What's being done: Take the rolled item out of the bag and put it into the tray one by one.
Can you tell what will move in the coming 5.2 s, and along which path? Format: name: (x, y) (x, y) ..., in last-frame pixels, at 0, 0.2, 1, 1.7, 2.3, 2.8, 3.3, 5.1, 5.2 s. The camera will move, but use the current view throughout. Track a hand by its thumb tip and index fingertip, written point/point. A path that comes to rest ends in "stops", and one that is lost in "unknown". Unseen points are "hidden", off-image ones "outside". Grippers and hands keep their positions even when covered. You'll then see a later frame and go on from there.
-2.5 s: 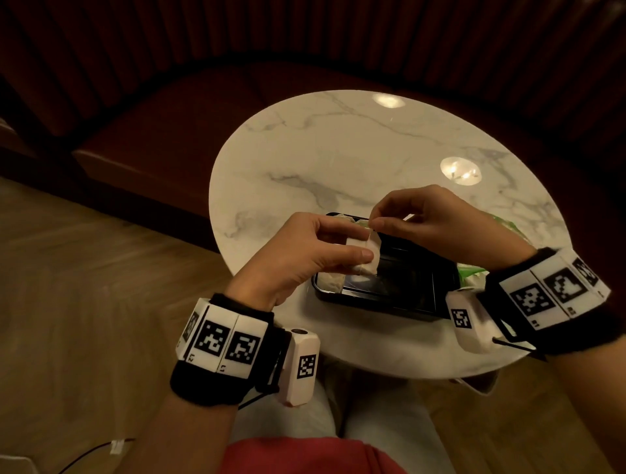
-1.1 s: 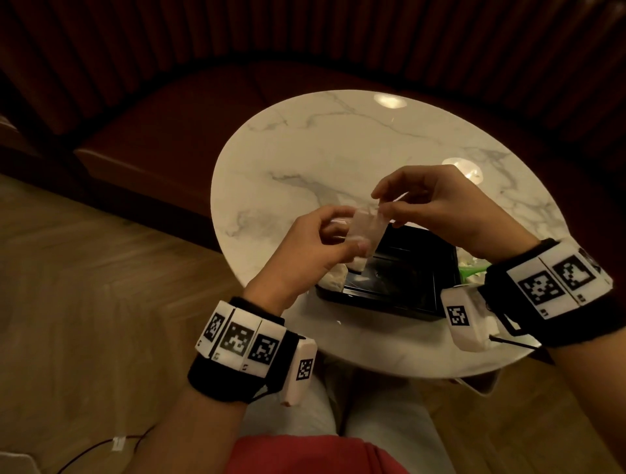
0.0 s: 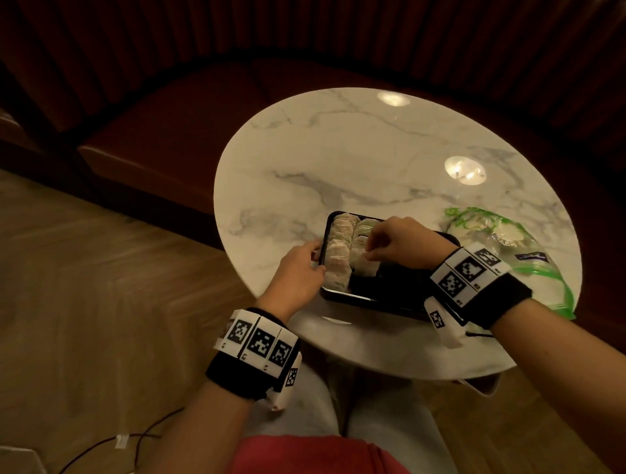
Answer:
clear zip bag with green trim: (511, 256) (511, 256) (511, 256) (511, 256) (543, 273) (553, 269) (543, 265) (533, 263) (533, 262)
left hand: (323, 264)/(329, 242) (323, 265)/(328, 241) (323, 266)/(329, 244) (324, 262)/(328, 241) (465, 283)/(468, 277) (489, 285)/(497, 259) (496, 295)/(497, 264) (499, 294)/(490, 278) (499, 293)/(493, 278)
right hand: (365, 255)/(367, 252) (359, 248)/(363, 247) (367, 285)/(353, 278) (363, 281)/(354, 269) (511, 295)/(507, 290) (517, 289)/(530, 251) (483, 280)/(482, 264) (486, 273)/(483, 261) (486, 273)/(482, 260)

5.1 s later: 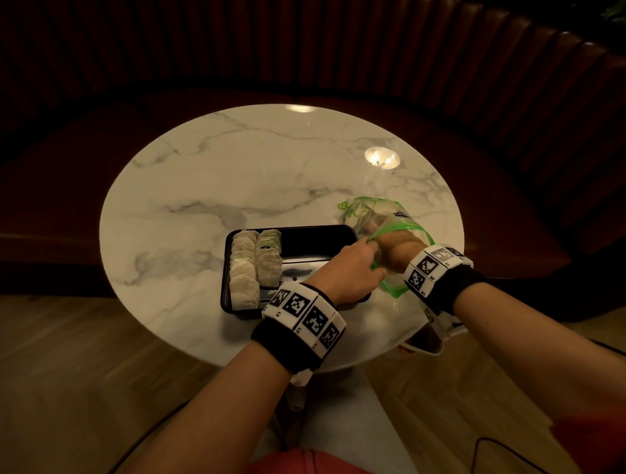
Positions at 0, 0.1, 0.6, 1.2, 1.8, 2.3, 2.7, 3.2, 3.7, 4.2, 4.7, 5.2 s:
bunch of pale tea bags: hidden hidden hidden (390, 239) (397, 220) (327, 188) (299, 218) (289, 235) (261, 232) (250, 236) (222, 233) (217, 233)
left hand: (385, 267)/(380, 254) (385, 267)/(381, 253) (382, 265)/(379, 251) (365, 243)/(373, 221) (346, 195)/(363, 198) (263, 183)/(324, 209) (230, 188)/(294, 201) (308, 232)/(311, 225) (277, 227)/(281, 219) (269, 235)/(269, 221) (248, 225)/(252, 216) (242, 223)/(257, 220)
right hand: (382, 250)/(379, 240) (382, 250)/(377, 239) (382, 252)/(376, 240) (383, 243)/(380, 235) (394, 209)/(383, 209) (337, 175)/(319, 180) (302, 203)/(288, 213) (279, 218)/(285, 225) (282, 228)/(286, 217) (273, 206)/(264, 203) (287, 195)/(278, 191) (292, 194)/(286, 193)

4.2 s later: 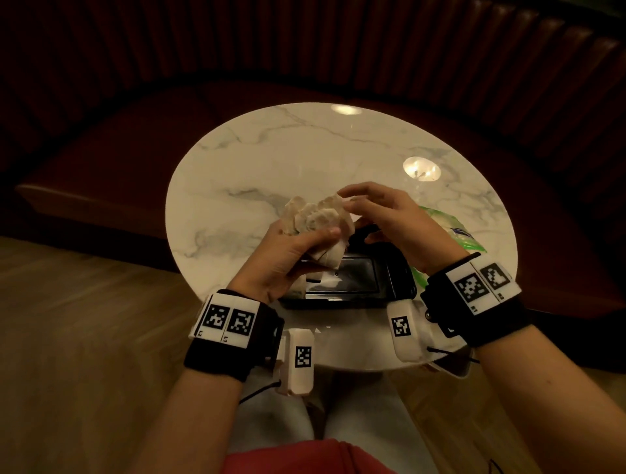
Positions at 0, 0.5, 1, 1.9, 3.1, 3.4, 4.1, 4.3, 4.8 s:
bunch of pale tea bags: (317, 228) (295, 221) (295, 220) (312, 224) (251, 222) (248, 251) (266, 265) stops
pale tea bag: hidden (345, 200) (352, 200) (344, 182) (341, 226) (325, 273) (316, 277) stops
left hand: (337, 229)/(335, 216) (320, 217)/(325, 208) (319, 214)/(334, 213) (336, 218)/(338, 200) (273, 221)/(276, 212) (263, 247)/(264, 243) (280, 269)/(280, 265) stops
right hand: (345, 202)/(336, 198) (359, 193)/(351, 188) (365, 193)/(364, 191) (353, 192)/(369, 158) (344, 222)/(343, 221) (324, 267)/(324, 266) (328, 292)/(329, 290) (327, 290)/(328, 291) (326, 267)/(330, 254)

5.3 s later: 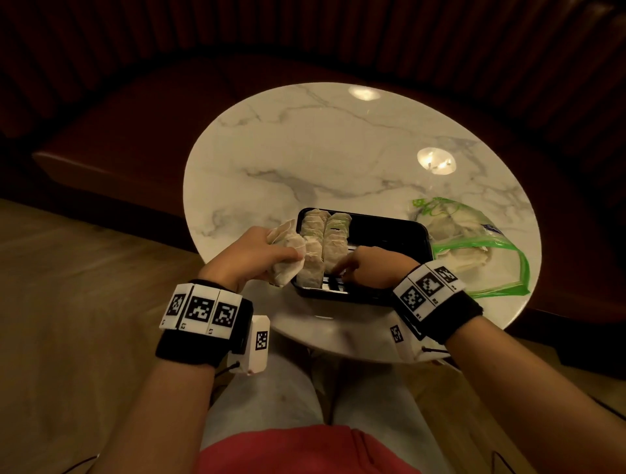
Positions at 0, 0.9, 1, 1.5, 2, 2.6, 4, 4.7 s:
bunch of pale tea bags: (286, 250) (286, 226) (289, 228) (298, 226) (288, 228) (290, 225) (284, 217) (282, 218)
pale tea bag with dark tag: hidden hidden hidden (319, 211) (320, 214) (324, 211) (332, 196) (340, 198)
left hand: (302, 254)/(300, 254) (308, 220)/(314, 212) (316, 229)/(319, 215) (307, 216)/(320, 210) (309, 217)/(315, 210) (312, 226)/(316, 213) (311, 214)/(313, 196) (299, 214)/(298, 208)
right hand: (344, 276)/(327, 275) (313, 209)/(311, 212) (314, 213)/(314, 215) (328, 195)/(326, 197) (334, 187)/(330, 188) (331, 208)/(336, 177) (358, 178)/(356, 180) (374, 197)/(348, 186)

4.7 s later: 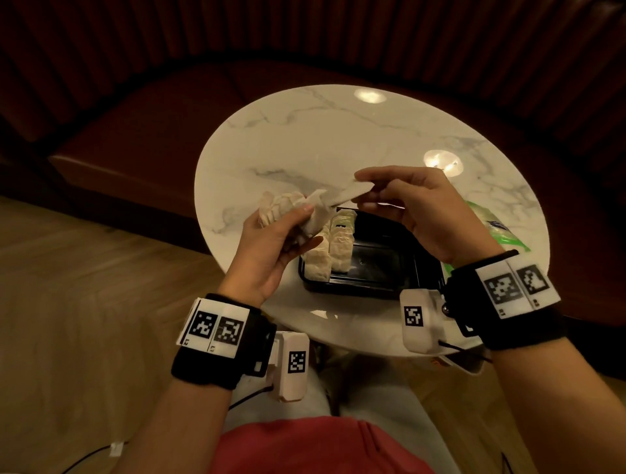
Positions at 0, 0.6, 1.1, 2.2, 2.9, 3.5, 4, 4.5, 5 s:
bunch of pale tea bags: (291, 213) (301, 224) (308, 222) (290, 224) (292, 231) (300, 241) (300, 236) (289, 225) (283, 217)
pale tea bag with dark tag: (347, 193) (345, 204) (340, 206) (350, 246) (340, 260) stops
pale tea bag with dark tag: hidden hidden hidden hidden hidden hidden hidden (323, 220) (328, 206)
left hand: (308, 209)/(306, 203) (319, 220)/(321, 214) (331, 225)/(334, 210) (303, 222)/(298, 213) (304, 228)/(297, 222) (313, 242)/(307, 232) (310, 234)/(308, 225) (312, 223)/(312, 209) (301, 205)/(305, 197)
right hand: (381, 192)/(355, 181) (355, 181)/(343, 179) (331, 178)/(324, 161) (355, 238)/(349, 235) (362, 249)/(355, 245) (353, 276)/(340, 279) (345, 251)/(343, 254) (325, 206)/(328, 205) (348, 200)/(331, 192)

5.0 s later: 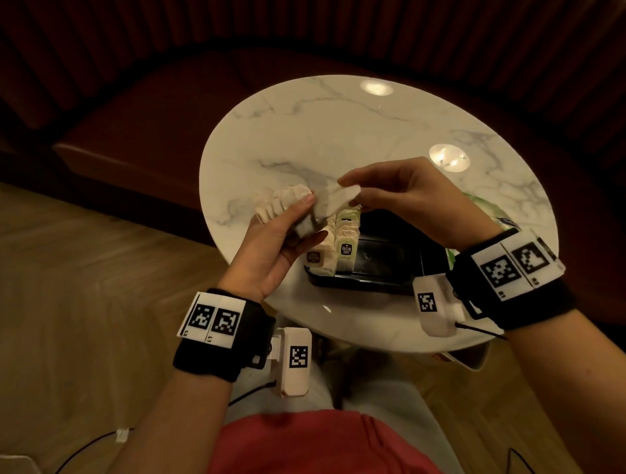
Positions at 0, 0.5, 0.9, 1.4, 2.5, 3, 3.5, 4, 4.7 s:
bunch of pale tea bags: (290, 210) (301, 216) (298, 214) (300, 212) (266, 206) (285, 245) (293, 249) (294, 249) (300, 229)
pale tea bag with dark tag: (336, 199) (344, 191) (336, 179) (331, 179) (357, 241) (346, 257) stops
left hand: (309, 197)/(313, 190) (330, 207)/(330, 199) (324, 199)/(326, 188) (334, 209)/(334, 195) (295, 199)/(291, 189) (304, 241)/(299, 233) (310, 256)/(307, 248) (317, 255)/(310, 248) (322, 236)/(321, 223)
right hand: (357, 193)/(339, 185) (353, 173)/(342, 152) (339, 198)/(341, 154) (345, 190)/(354, 149) (358, 227)/(356, 224) (353, 245)/(352, 239) (359, 268)/(357, 259) (379, 275)/(348, 276) (330, 222)/(318, 217)

